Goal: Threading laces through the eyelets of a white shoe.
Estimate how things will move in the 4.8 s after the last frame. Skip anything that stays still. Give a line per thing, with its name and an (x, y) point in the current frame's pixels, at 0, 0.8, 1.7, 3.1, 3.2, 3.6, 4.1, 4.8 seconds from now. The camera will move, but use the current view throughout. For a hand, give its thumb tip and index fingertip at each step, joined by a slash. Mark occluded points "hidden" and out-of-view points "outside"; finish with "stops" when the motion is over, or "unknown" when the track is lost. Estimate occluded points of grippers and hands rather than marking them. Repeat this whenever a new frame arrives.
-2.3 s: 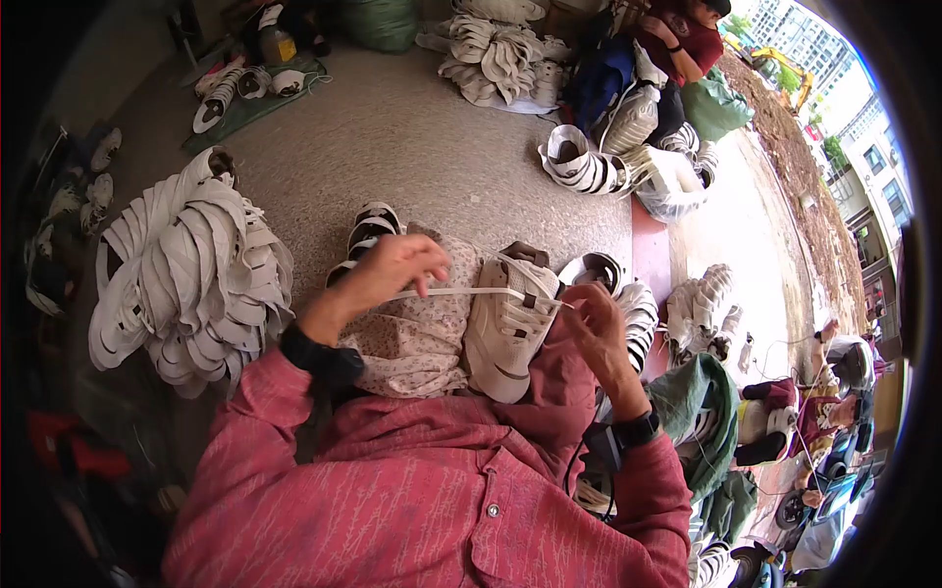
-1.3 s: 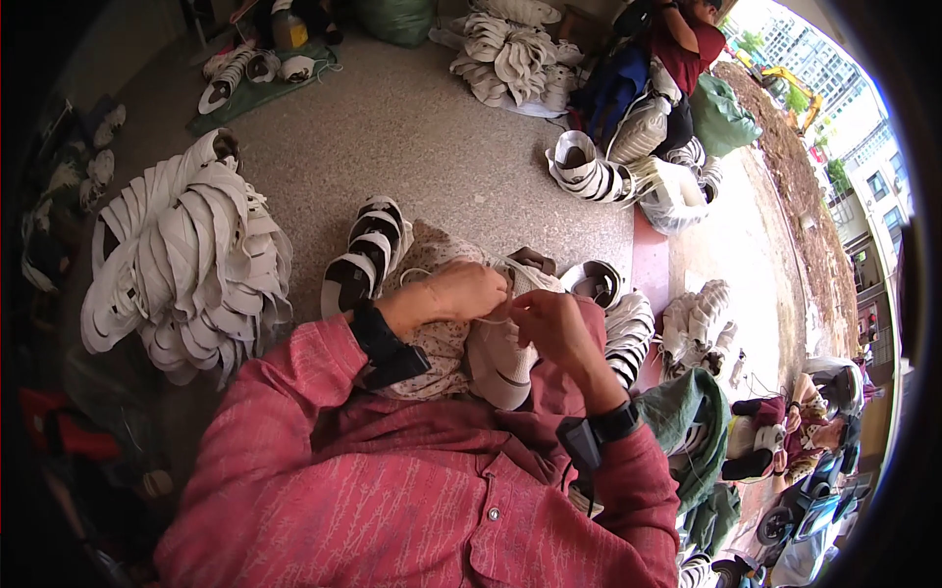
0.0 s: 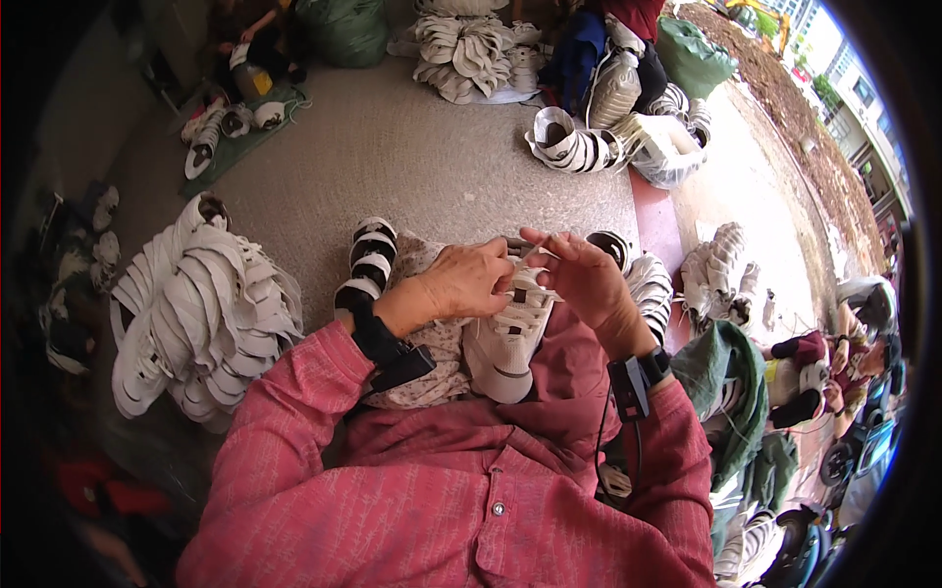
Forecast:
flat white shoelace: (518, 291) (518, 296) (541, 286) (538, 286) (540, 285) (542, 283) (541, 292) (521, 284)
left hand: (502, 301)/(497, 285) (500, 282)/(497, 282) (507, 303)/(488, 296) (513, 281)/(505, 272) (519, 276)/(510, 269) (554, 275)/(546, 273) (560, 238)/(556, 244) (399, 283)/(398, 295)
right hand: (563, 240)/(547, 243) (651, 250)/(646, 245) (649, 266)/(644, 258) (649, 254)/(642, 249) (654, 240)/(645, 235) (621, 196)/(603, 192) (548, 240)/(537, 236) (631, 268)/(619, 272)

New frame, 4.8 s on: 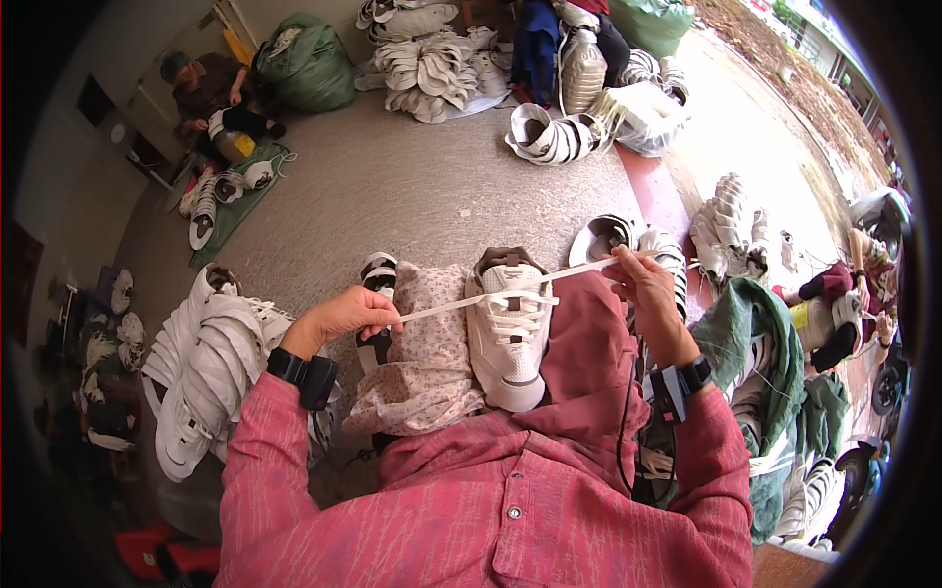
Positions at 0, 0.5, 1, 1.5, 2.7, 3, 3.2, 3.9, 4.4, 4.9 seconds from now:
flat white shoelace: (515, 291) (530, 308) (536, 307) (547, 310) (540, 311) (539, 310) (539, 311) (534, 311) (519, 286) (499, 304)
left hand: (398, 316)/(400, 327) (531, 282)/(534, 278) (533, 288)/(536, 284) (542, 293)/(547, 287) (539, 293)/(540, 284) (537, 293)/(541, 286) (535, 294)/(537, 287) (535, 290)/(535, 285) (454, 259)/(451, 255) (466, 330)/(464, 327)
right hand: (624, 249)/(614, 255) (575, 280)/(569, 293) (562, 303)/(564, 312) (571, 286)/(566, 298) (563, 288)/(560, 301) (559, 291)/(559, 305) (558, 293)/(557, 303) (556, 288)/(549, 298) (598, 264)/(585, 265) outside/(747, 577)

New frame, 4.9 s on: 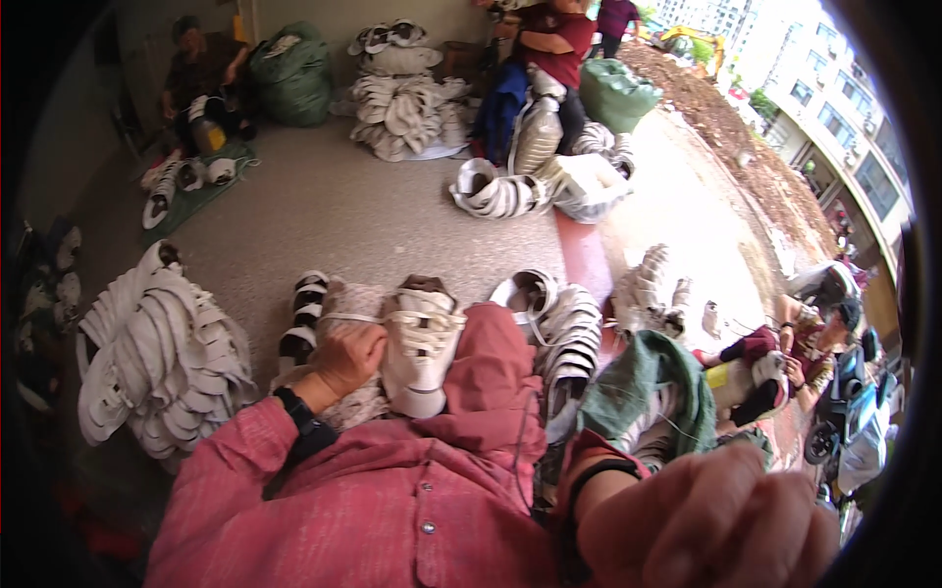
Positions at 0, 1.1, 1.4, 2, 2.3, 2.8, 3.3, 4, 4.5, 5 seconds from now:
left hand: (380, 340)/(378, 338) (375, 339)/(370, 337) (376, 333)/(373, 330) (376, 334)/(372, 331) (375, 334)/(372, 331) (375, 334)/(372, 331) (375, 335)/(372, 333) (377, 334)/(374, 331) (365, 329)/(362, 326) (363, 326)/(359, 324)
right hand: (619, 528)/(621, 509) (640, 489)/(675, 521) unknown

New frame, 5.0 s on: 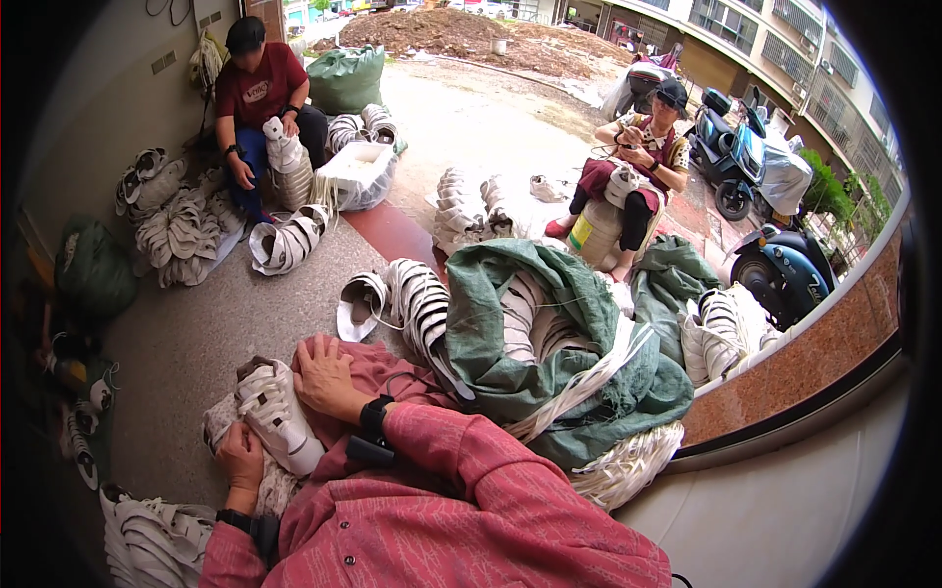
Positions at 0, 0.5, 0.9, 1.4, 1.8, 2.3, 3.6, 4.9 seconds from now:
left hand: (249, 432)/(245, 434) (248, 433)/(245, 434) (249, 432)/(246, 433) (253, 433)/(249, 433) (254, 436)/(250, 435) (256, 433)/(253, 432) (239, 404)/(243, 398) (251, 414)/(247, 411)
right hand: (299, 375)/(305, 341) (299, 376)/(304, 341) (299, 376)/(304, 341) (285, 396)/(279, 379) outside outside/(275, 567) (321, 315)/(299, 285) (286, 364)/(297, 361)

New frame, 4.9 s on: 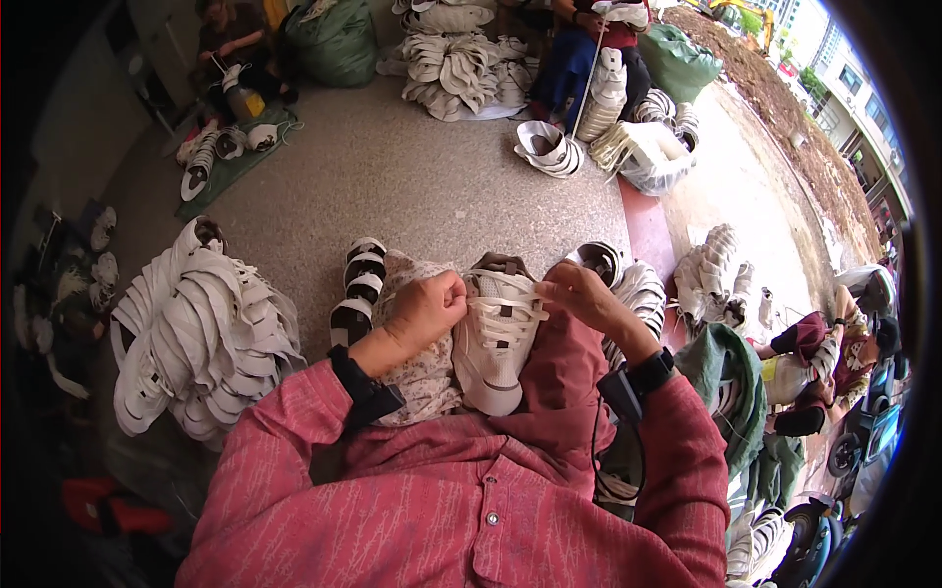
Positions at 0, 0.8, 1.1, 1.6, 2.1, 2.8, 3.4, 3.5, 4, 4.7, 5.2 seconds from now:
left hand: (462, 297)/(460, 290) (485, 312)/(477, 301) (486, 320)/(484, 317) (464, 321)/(463, 315) (470, 323)/(464, 319) (473, 301)/(467, 301) (477, 297)/(465, 308) (475, 301)/(465, 309) (480, 319)/(478, 310) (491, 316)/(478, 314) (515, 280)/(511, 270)
right hand: (542, 287)/(546, 288) (544, 320)/(544, 308) (539, 320)/(546, 313) (536, 314)/(551, 316) (542, 302)/(543, 295) (525, 298)/(526, 287) (554, 284)/(549, 291) (556, 292)/(551, 296) (549, 315)/(549, 294) (549, 280)/(544, 299) (548, 278)/(544, 302)

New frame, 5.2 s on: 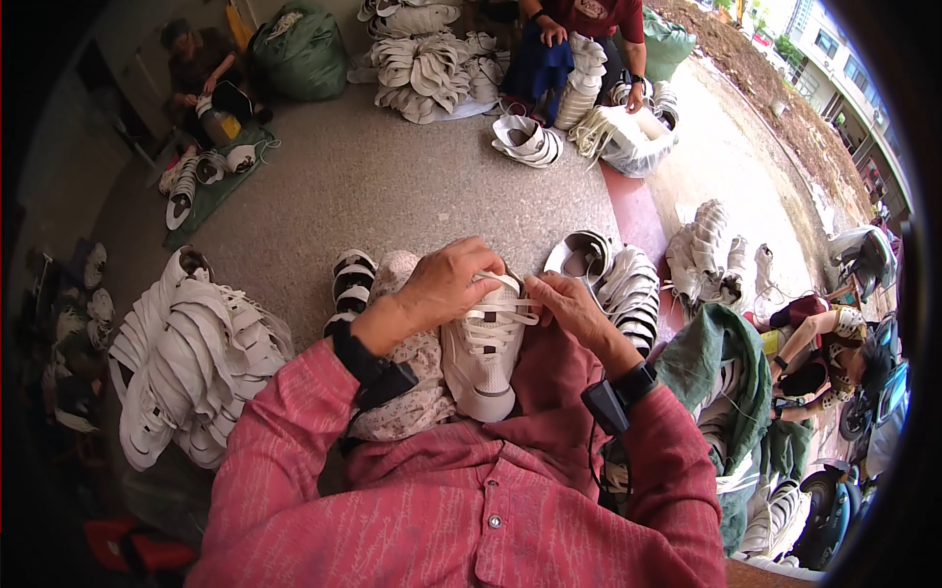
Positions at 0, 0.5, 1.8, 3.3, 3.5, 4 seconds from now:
flat white shoelace: (497, 310) (495, 314) (493, 306) (462, 294) (461, 287) (478, 302)
left hand: (496, 287)/(492, 277) (498, 286)/(501, 277) (487, 294)/(477, 280) (333, 259)/(335, 262) (335, 246)/(346, 246) (402, 252)/(408, 246)
right hand: (531, 281)/(530, 305) (527, 321)/(526, 315) (531, 316)/(532, 307) (519, 293)/(529, 294) (520, 291)/(530, 289) (515, 287)/(524, 286)

